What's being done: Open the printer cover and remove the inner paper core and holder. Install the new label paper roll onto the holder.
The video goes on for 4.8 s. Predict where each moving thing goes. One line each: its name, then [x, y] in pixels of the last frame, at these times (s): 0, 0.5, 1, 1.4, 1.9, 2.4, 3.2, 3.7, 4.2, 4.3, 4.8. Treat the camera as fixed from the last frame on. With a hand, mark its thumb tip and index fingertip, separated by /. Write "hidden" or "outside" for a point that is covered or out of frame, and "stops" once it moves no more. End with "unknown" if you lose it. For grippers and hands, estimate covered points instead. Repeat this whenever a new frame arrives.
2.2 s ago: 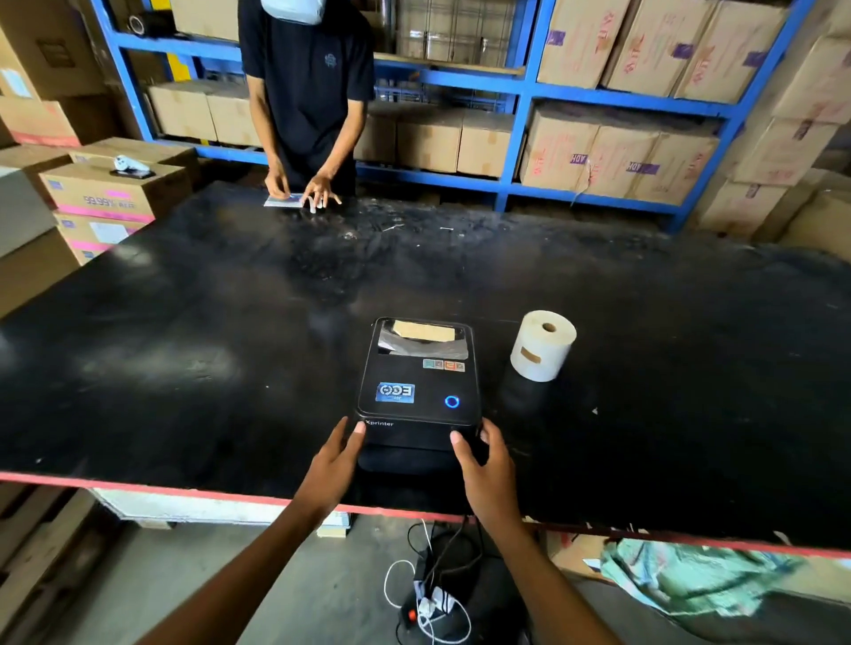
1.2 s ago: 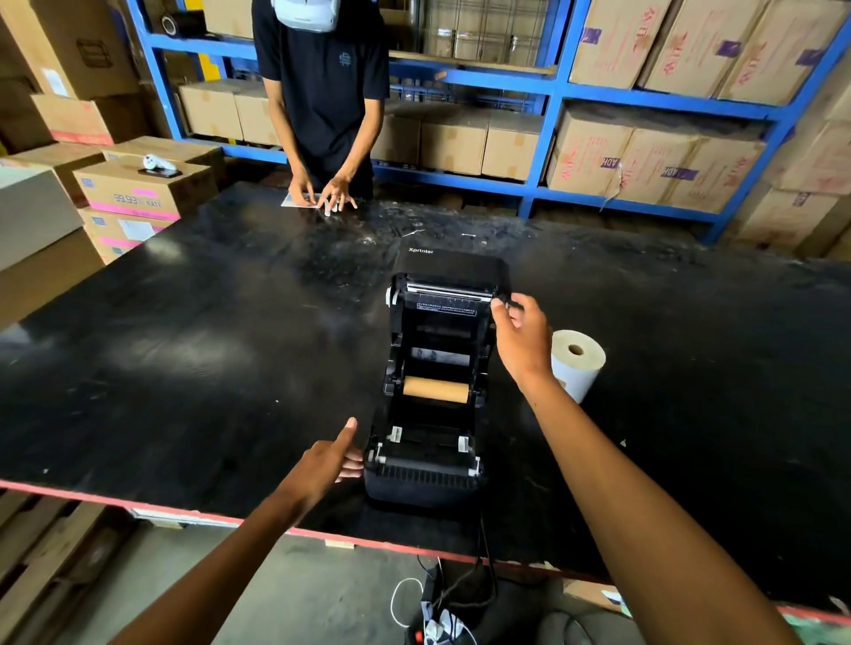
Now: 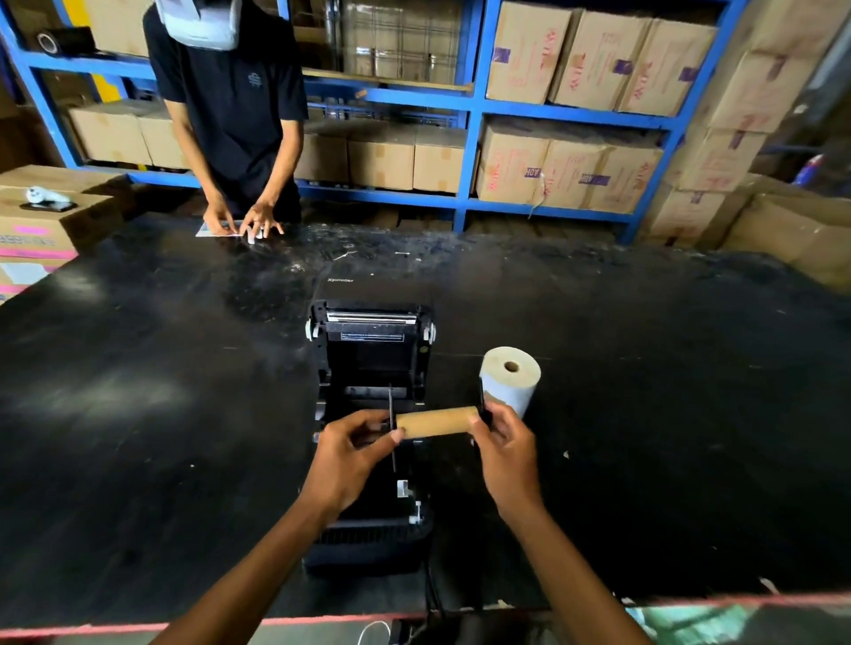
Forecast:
white label paper roll: [509, 380] [509, 380] [509, 380] [509, 380] [509, 380] [506, 377] [540, 382] [546, 378] [536, 399] [534, 406] [538, 428]
brown cardboard core: [436, 423] [581, 432] [576, 467] [510, 446] [531, 470] stops
black roll holder spindle: [476, 418] [596, 434] [604, 463] [596, 454] [570, 496] stops
black holder end plate: [392, 426] [495, 424] [512, 453] [507, 451] [502, 450] [502, 450] hidden hidden hidden hidden hidden
small brown tape strip: [495, 400] [495, 400] [495, 400] [495, 400] [495, 400] [515, 393] [553, 379] [574, 382] [608, 412] [616, 440] [619, 481]
left hand: [400, 434]/[397, 418] [501, 439]/[492, 421] [531, 450]/[526, 448] [496, 458]/[497, 449] [515, 470]/[509, 457] [497, 385]/[502, 397] [537, 368]/[542, 382] [559, 368]/[546, 372] [535, 377]/[532, 389] [530, 384]/[531, 396] [531, 409]/[533, 418]
right hand: [471, 418]/[475, 403] [617, 433]/[619, 423] [608, 456]/[608, 451] [625, 445]/[621, 451] [591, 450]/[587, 456] [501, 393]/[510, 367] [579, 365]/[577, 345] [577, 372]/[574, 370] [611, 403]/[614, 405] [616, 435]/[624, 435] [617, 484]/[623, 474]

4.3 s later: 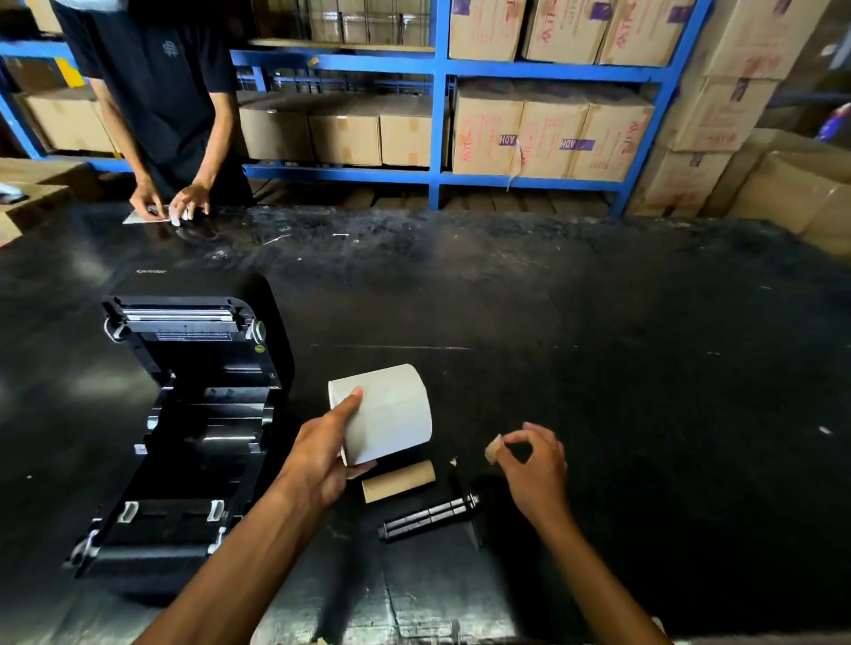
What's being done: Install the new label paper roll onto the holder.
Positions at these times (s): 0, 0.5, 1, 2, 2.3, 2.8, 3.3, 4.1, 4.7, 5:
white label paper roll: [382, 414] [387, 439] [375, 450] [364, 404] [390, 402] [417, 399] [438, 389] [436, 402] [402, 405] [382, 411]
black roll holder spindle: [429, 517] [429, 517] [424, 522] [440, 381] [441, 395] [463, 389] [434, 391] [395, 393] [352, 407] hidden
black holder end plate: hidden hidden hidden hidden hidden hidden hidden [373, 400] [352, 407] [332, 406]
small brown tape strip: [493, 450] [509, 494] stops
left hand: [366, 390]/[371, 404] [369, 419]/[373, 429] [348, 432]/[355, 442] [325, 391]/[341, 390] [359, 388]/[372, 387] [396, 382]/[398, 383] [402, 360]/[415, 367] [376, 406]/[380, 396] [344, 419]/[346, 391] [322, 436]/[321, 400]
right hand: [494, 445]/[501, 445] [504, 498]/[515, 485] [448, 507]/[465, 496] [457, 383]/[463, 357] [446, 396]/[440, 364] [446, 360]/[463, 340] [465, 357]/[456, 362] [464, 368]/[462, 369] [428, 373]/[425, 372] [410, 380]/[401, 380]

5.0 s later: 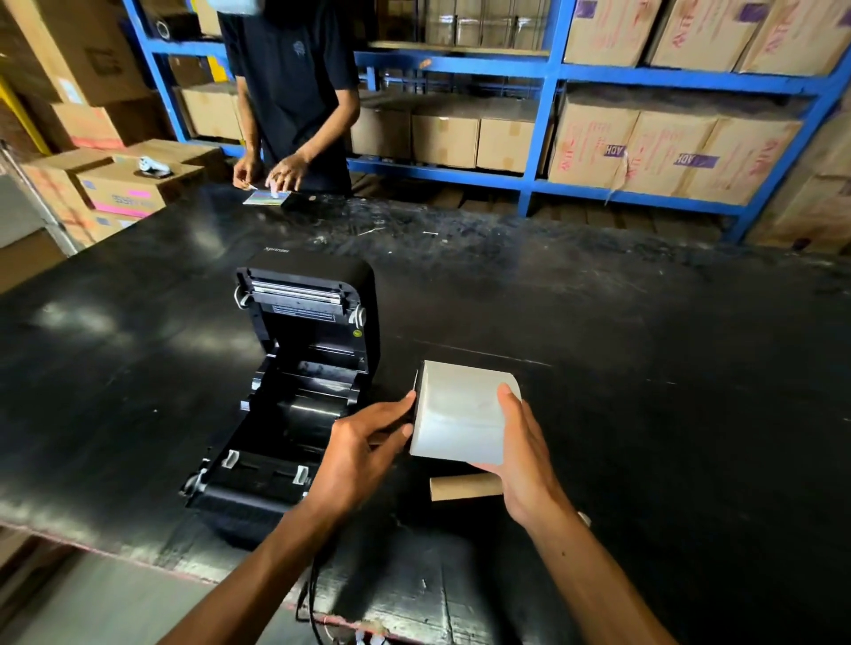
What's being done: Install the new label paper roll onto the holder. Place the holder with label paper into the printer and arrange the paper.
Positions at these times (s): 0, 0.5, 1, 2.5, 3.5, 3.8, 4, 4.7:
white label paper roll: [464, 414] [411, 414] [267, 379] [280, 406] [282, 412] stops
black holder end plate: [416, 399] [359, 412] [223, 378] hidden hidden hidden hidden hidden
left hand: [406, 427]/[410, 392] [355, 384]/[378, 402] [234, 375]/[251, 379] [239, 422]/[243, 419] [245, 442]/[235, 424] stops
right hand: [499, 388]/[487, 386] [444, 391]/[448, 377] [280, 363]/[311, 337] [300, 433]/[300, 454] [302, 455]/[294, 462] [299, 456]/[291, 464] [304, 455]/[301, 467] [287, 451]/[287, 457]

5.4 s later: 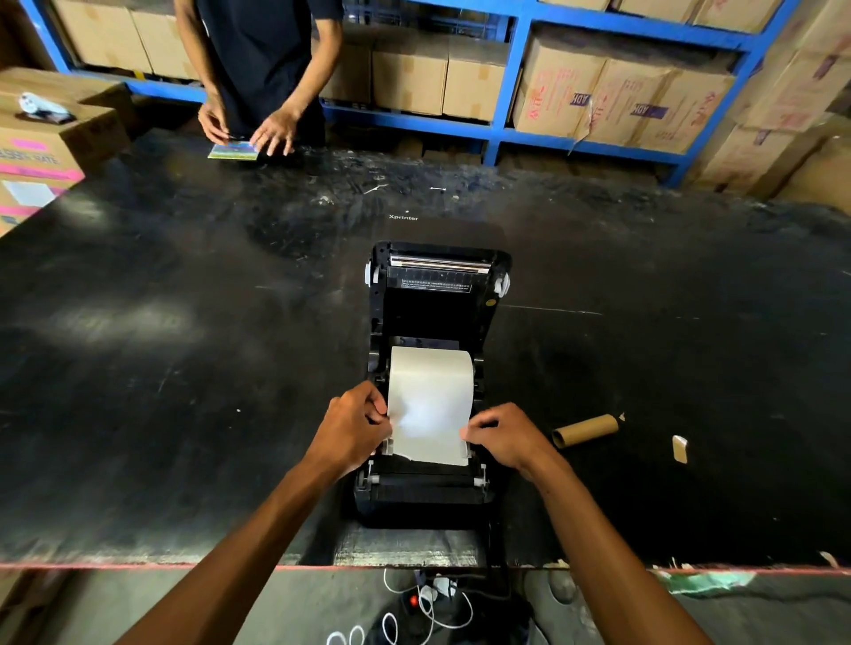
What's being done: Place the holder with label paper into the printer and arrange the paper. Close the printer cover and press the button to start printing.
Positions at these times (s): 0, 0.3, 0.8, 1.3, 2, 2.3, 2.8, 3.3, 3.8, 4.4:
black label printer cover: [437, 278] [437, 278] [437, 278] [437, 278] [437, 278] [437, 278] [437, 278] [432, 273] [432, 334] [430, 398]
white label paper roll: [431, 395] [429, 396] [427, 400] [428, 402] [437, 412] [443, 428] [445, 439] [439, 536] stops
left hand: [382, 426]/[383, 415] [386, 422]/[378, 415] [384, 426]/[379, 412] [387, 423]/[379, 402] [408, 499]/[415, 487] [401, 539]/[409, 529] [387, 537]/[382, 515] [337, 446]/[360, 486] [326, 429]/[337, 452] [366, 442]/[330, 438]
right hand: [459, 433]/[460, 445] [458, 432]/[459, 443] [459, 431]/[459, 433] [444, 479]/[443, 475] [454, 508]/[453, 515] [457, 547]/[457, 555] [453, 588]/[445, 583] [482, 258]/[484, 229] [493, 360]/[514, 326] [498, 462]/[519, 406]

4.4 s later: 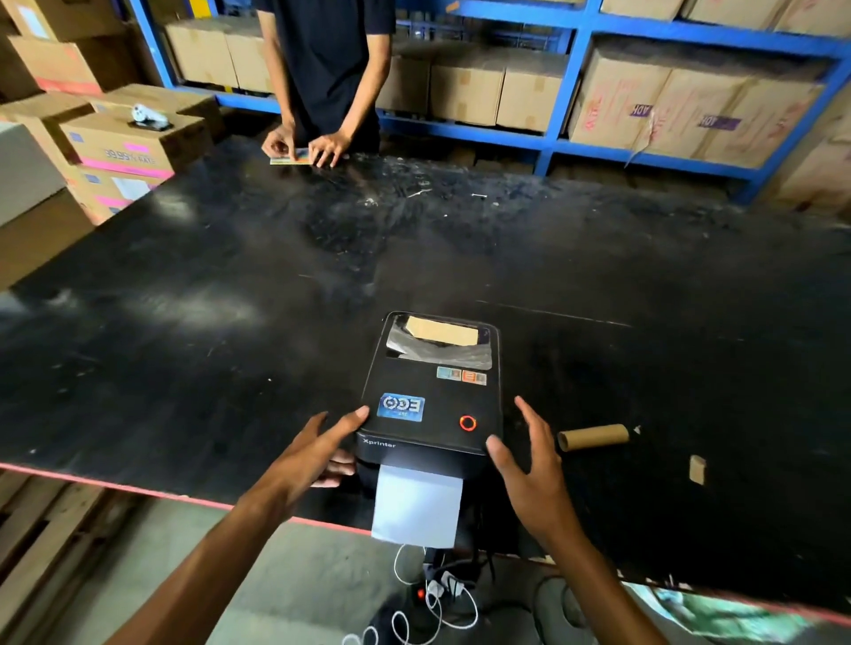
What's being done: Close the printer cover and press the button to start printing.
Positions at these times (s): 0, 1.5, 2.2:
left hand: [364, 409]/[341, 410] [362, 419]/[359, 428] [363, 419]/[363, 428]
right hand: [483, 443]/[514, 397] [488, 450]/[477, 445] [487, 445]/[476, 441]

